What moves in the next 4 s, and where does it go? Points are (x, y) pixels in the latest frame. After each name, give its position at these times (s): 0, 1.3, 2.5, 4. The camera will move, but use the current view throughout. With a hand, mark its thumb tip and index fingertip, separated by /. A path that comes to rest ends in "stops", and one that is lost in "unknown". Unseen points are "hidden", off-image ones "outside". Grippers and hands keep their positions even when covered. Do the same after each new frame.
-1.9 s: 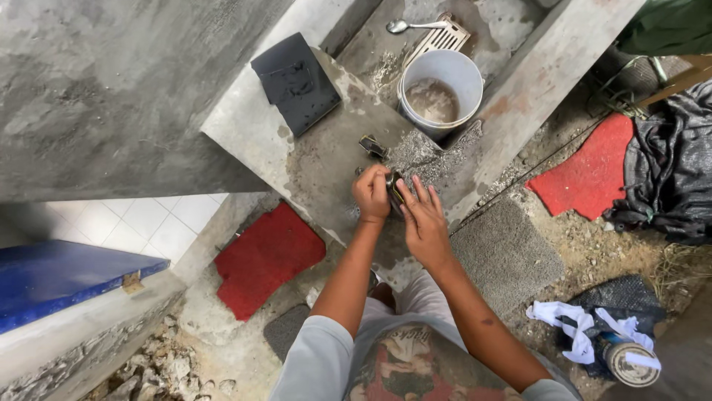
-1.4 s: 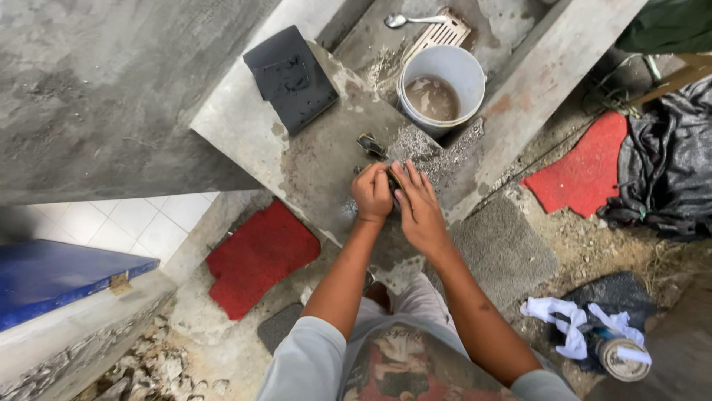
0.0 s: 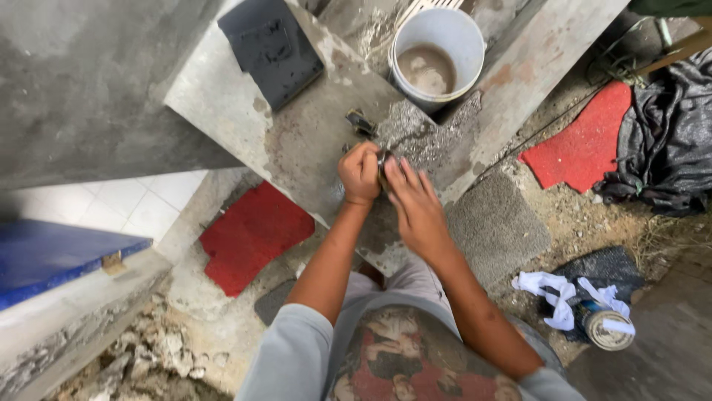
small folded piece of black sandpaper: (387, 182) (384, 164) (382, 180) (386, 157)
dark metal part: (377, 154) (374, 146) (375, 146) (376, 139)
right hand: (392, 193)/(386, 161) (391, 187)/(388, 154) (388, 187)/(386, 152) (396, 178)/(389, 147)

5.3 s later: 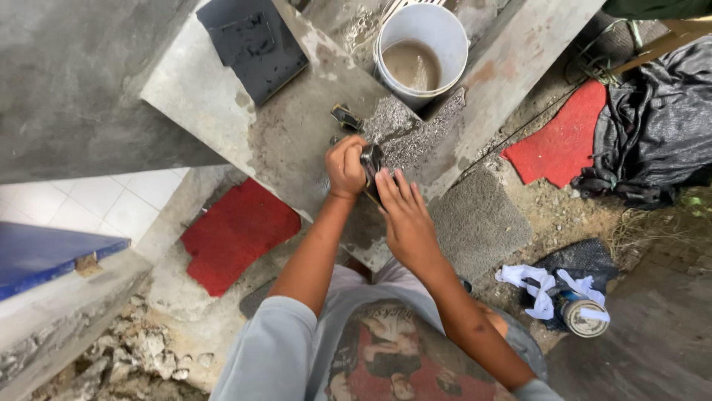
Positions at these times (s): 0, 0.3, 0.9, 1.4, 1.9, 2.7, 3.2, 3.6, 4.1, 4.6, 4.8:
small folded piece of black sandpaper: (375, 197) (377, 196) (376, 181) (376, 167) (374, 168) (372, 183) (366, 162) (369, 153) (378, 177) stops
right hand: (383, 202)/(377, 168) (386, 200)/(378, 165) (385, 189)/(382, 154) (384, 180)/(384, 145) (382, 185)/(381, 150) (377, 189)/(373, 153) (373, 182)/(371, 147) (378, 181)/(376, 146) (383, 180)/(378, 144) (385, 192)/(380, 156) (387, 196)/(382, 160)

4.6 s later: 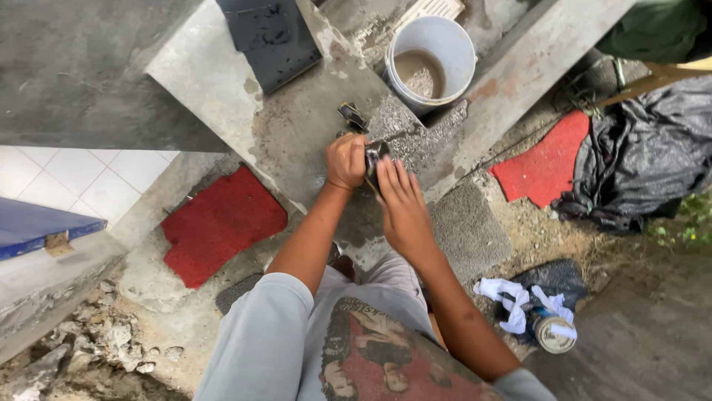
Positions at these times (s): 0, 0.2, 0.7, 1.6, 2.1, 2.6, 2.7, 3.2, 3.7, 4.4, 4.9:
small folded piece of black sandpaper: (377, 187) (376, 186) (377, 193) (417, 168) (420, 146) (407, 53) (409, 53) (426, 55) (376, 152) (391, 154) (377, 151)
dark metal part: (370, 147) (369, 148) (368, 146) (352, 138) (359, 134) (361, 141) (362, 135) (357, 125) (353, 117) (360, 120) (354, 125)
left hand: (360, 141)/(365, 146) (358, 141)/(365, 148) (357, 136)/(365, 140) (365, 115)/(351, 128) (364, 107)/(354, 123) (364, 123)/(364, 130) (364, 123)/(364, 128) (363, 103)/(360, 111) (354, 89)/(350, 106) (369, 93)/(363, 102) (364, 104)/(358, 113)
right hand: (383, 198)/(381, 164) (384, 203)/(383, 167) (382, 201)/(383, 166) (418, 168)/(413, 156) (422, 145)/(416, 135) (398, 47)/(393, 40) (396, 49)/(396, 44) (424, 44)/(414, 43) (383, 165)/(376, 137) (394, 157)/(387, 132) (383, 167)/(375, 145)

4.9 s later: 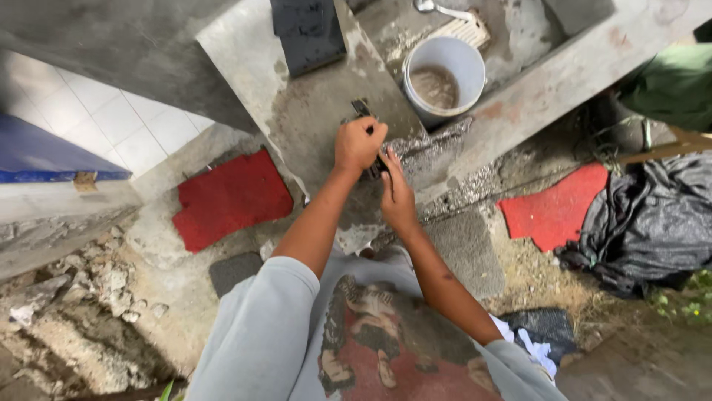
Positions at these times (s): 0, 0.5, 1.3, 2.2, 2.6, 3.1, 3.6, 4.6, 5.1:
small folded piece of black sandpaper: (385, 166) (393, 182) (388, 169) (388, 171) (392, 171) (392, 186) (393, 172) (391, 172) (397, 190)
right hand: (387, 181)/(384, 161) (392, 185)/(390, 164) (392, 186)/(387, 166) (393, 182)/(385, 163) (396, 184)/(389, 167) (394, 191)/(389, 171) (396, 184)/(389, 171) (397, 186)/(390, 171) (397, 193)/(391, 179)

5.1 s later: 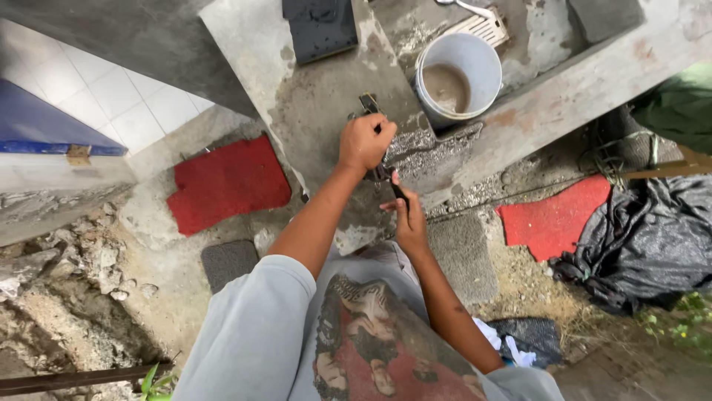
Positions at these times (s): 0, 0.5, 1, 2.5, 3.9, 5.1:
small folded piece of black sandpaper: (398, 190) (422, 174) (402, 168) (396, 181) (395, 169) (404, 193)
right hand: (398, 194)/(393, 178) (425, 182)/(420, 166) (402, 177)/(400, 160) (397, 183)/(392, 166) (396, 180)/(393, 161) (408, 196)/(400, 171)

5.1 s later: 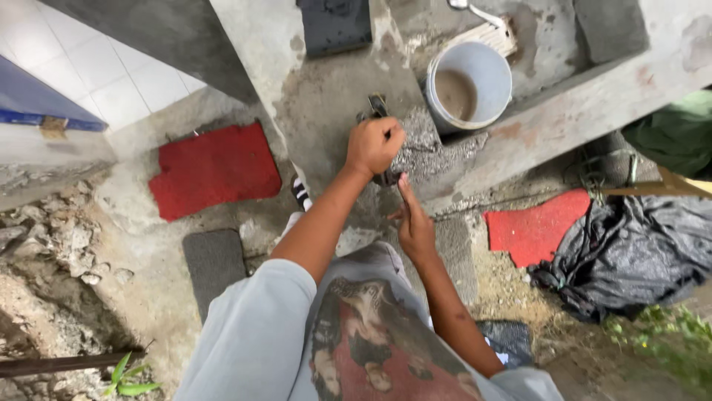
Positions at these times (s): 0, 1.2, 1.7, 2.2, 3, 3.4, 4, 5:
small folded piece of black sandpaper: (403, 195) (402, 181) (396, 175) (399, 197) (394, 176) (397, 182) (399, 178) (391, 180)
right hand: (406, 198)/(401, 173) (401, 185)/(395, 166) (397, 188)/(395, 169) (397, 197)/(398, 175) (394, 194)/(394, 172) (398, 193)/(399, 170) (400, 189)/(394, 173) (392, 185)/(392, 162)

